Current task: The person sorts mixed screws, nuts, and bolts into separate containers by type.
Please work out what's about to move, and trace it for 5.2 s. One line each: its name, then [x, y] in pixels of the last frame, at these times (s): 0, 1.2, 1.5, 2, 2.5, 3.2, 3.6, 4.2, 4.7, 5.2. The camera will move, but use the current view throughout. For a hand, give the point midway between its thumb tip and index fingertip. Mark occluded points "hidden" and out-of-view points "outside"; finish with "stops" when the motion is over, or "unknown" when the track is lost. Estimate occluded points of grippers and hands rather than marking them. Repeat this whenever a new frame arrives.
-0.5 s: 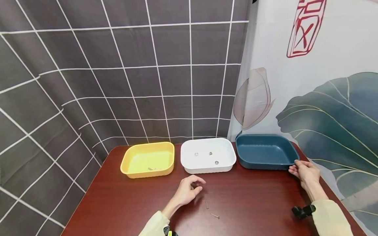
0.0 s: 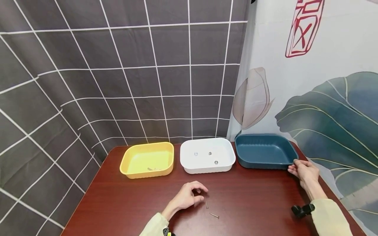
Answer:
small silver screw: [207, 204] [207, 204] [207, 204] [207, 205] [207, 207] [209, 184] [217, 167] [239, 157] [251, 154] hidden
left hand: [209, 197] [209, 201] [210, 204] [211, 205] [211, 208] [212, 185] [220, 169] [241, 157] [254, 155] [256, 151]

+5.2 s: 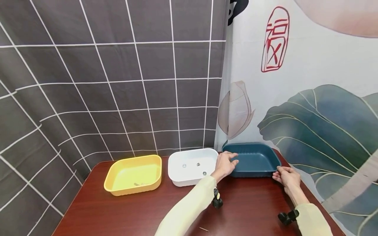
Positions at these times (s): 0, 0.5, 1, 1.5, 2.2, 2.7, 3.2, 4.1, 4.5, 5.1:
small silver screw: [204, 229] [204, 229] [204, 229] [204, 229] [204, 229] [204, 229] [204, 228] [205, 226] [206, 221] [215, 184]
left hand: [241, 158] [228, 163] [214, 185] [206, 203] [206, 219] [206, 223] [207, 227] [209, 229] [208, 223] [217, 187]

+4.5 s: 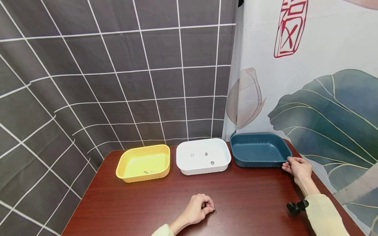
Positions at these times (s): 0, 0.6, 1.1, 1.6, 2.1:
small silver screw: [213, 209] [223, 175] [236, 160] [246, 153] [250, 153]
left hand: [216, 212] [225, 177] [238, 161] [249, 154] [252, 154]

